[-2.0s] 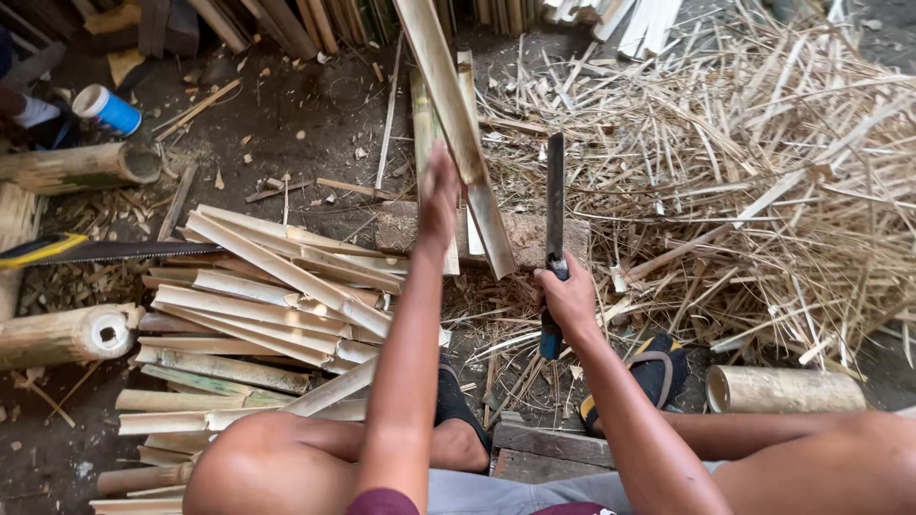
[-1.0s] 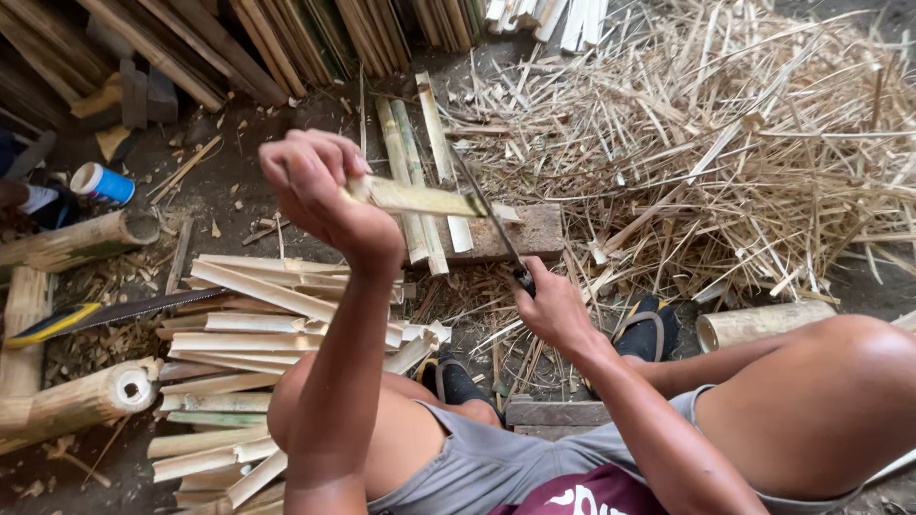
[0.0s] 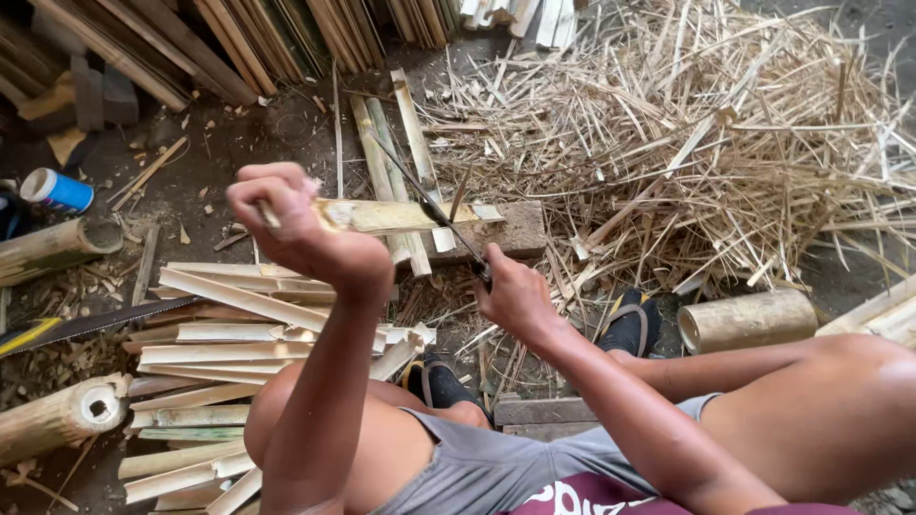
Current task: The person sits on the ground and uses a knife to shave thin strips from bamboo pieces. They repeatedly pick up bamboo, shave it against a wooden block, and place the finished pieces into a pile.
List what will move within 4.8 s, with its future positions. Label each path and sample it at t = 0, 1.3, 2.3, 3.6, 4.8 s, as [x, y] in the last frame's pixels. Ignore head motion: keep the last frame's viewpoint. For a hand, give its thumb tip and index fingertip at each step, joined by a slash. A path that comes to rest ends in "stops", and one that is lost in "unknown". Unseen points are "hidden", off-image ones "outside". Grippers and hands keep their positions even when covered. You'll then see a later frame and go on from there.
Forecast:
split bamboo slat: [386, 216] [370, 204] [373, 226] [337, 200] [348, 214]
long dark-bladed knife: [441, 217] [513, 229] [450, 212] [511, 236] [429, 236]
left hand: [270, 196]/[293, 202] [228, 173]/[250, 179] [291, 226]/[298, 230] [127, 179]/[196, 153] [173, 202]/[268, 214]
right hand: [473, 282]/[485, 263] [536, 281]/[538, 264] [476, 283]/[482, 269] [526, 278]/[533, 265] [492, 302]/[494, 281]

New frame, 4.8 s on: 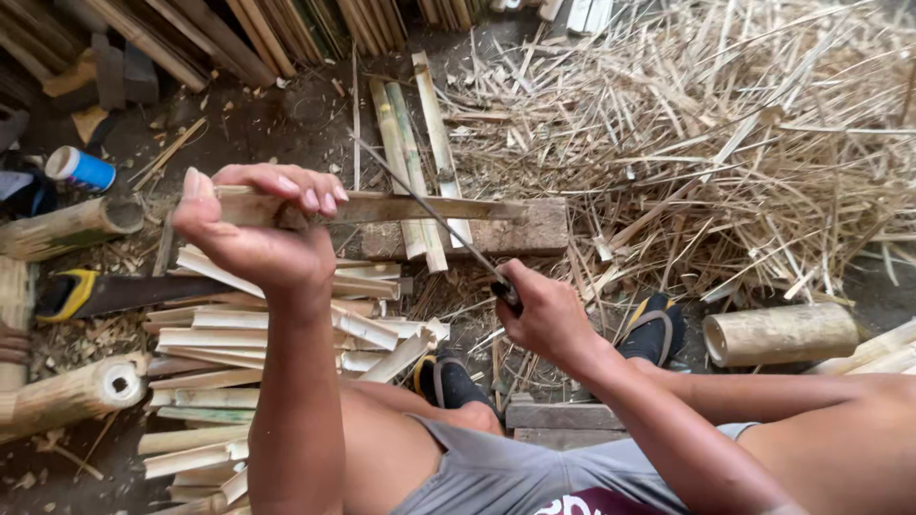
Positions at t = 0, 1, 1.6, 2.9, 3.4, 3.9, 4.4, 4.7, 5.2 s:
split bamboo slat: [365, 207] [354, 208] [356, 192] [374, 186] [354, 174] [388, 175] [373, 169] [359, 163] [373, 154]
long dark-bladed knife: [447, 229] [474, 224] [507, 246] [448, 217] [495, 212] [458, 190] [506, 203] [490, 203] [547, 217]
left hand: [186, 192]/[282, 206] [156, 215]/[248, 203] [157, 170]/[261, 195] [322, 158]/[300, 163] [294, 138]/[279, 149] [360, 143]/[328, 160] [315, 126]/[281, 123] [296, 129]/[279, 136] [306, 108]/[291, 116]
right hand: [509, 299]/[512, 278] [499, 288]/[504, 269] [515, 277]/[517, 259] [501, 301]/[507, 285] [539, 277]/[542, 267] [517, 289]/[523, 270] [537, 275]/[543, 264] [532, 275]/[536, 265] [565, 278]/[569, 249]

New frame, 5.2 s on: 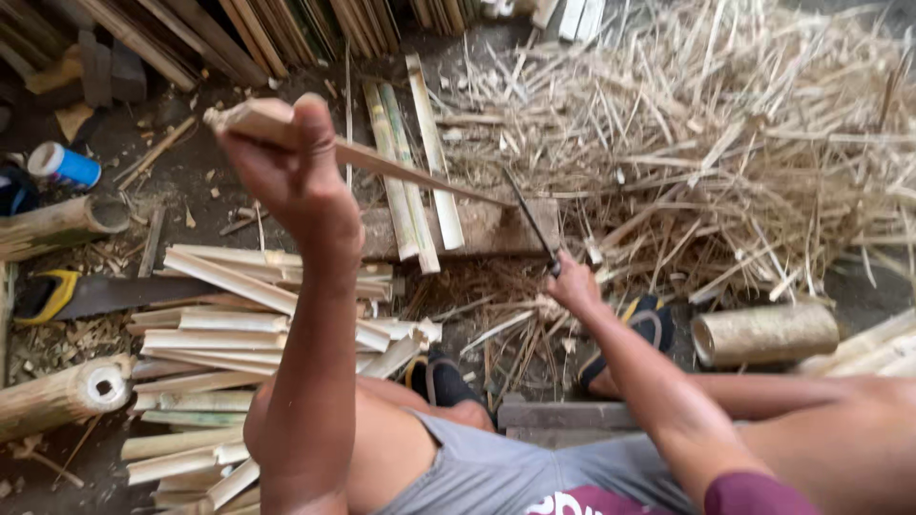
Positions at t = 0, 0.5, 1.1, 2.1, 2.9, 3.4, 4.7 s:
split bamboo slat: [365, 159] [475, 292] [367, 168] [355, 208] [315, 197] [322, 206] [326, 196]
long dark-bladed knife: [532, 225] [556, 242] [547, 252] [458, 243] [469, 217] [477, 223] [505, 222]
left hand: [300, 113]/[284, 120] [513, 209]/[522, 213] [412, 154]/[414, 158] [283, 165]/[314, 179] [239, 144]/[276, 158] [275, 150]/[304, 164] [209, 179]/[259, 139]
right hand: [551, 284]/[555, 256] [561, 292]/[563, 286] [552, 299]/[560, 282] [489, 288]/[496, 271] [501, 281]/[507, 266] [513, 288]/[514, 276] [523, 271]/[526, 259]

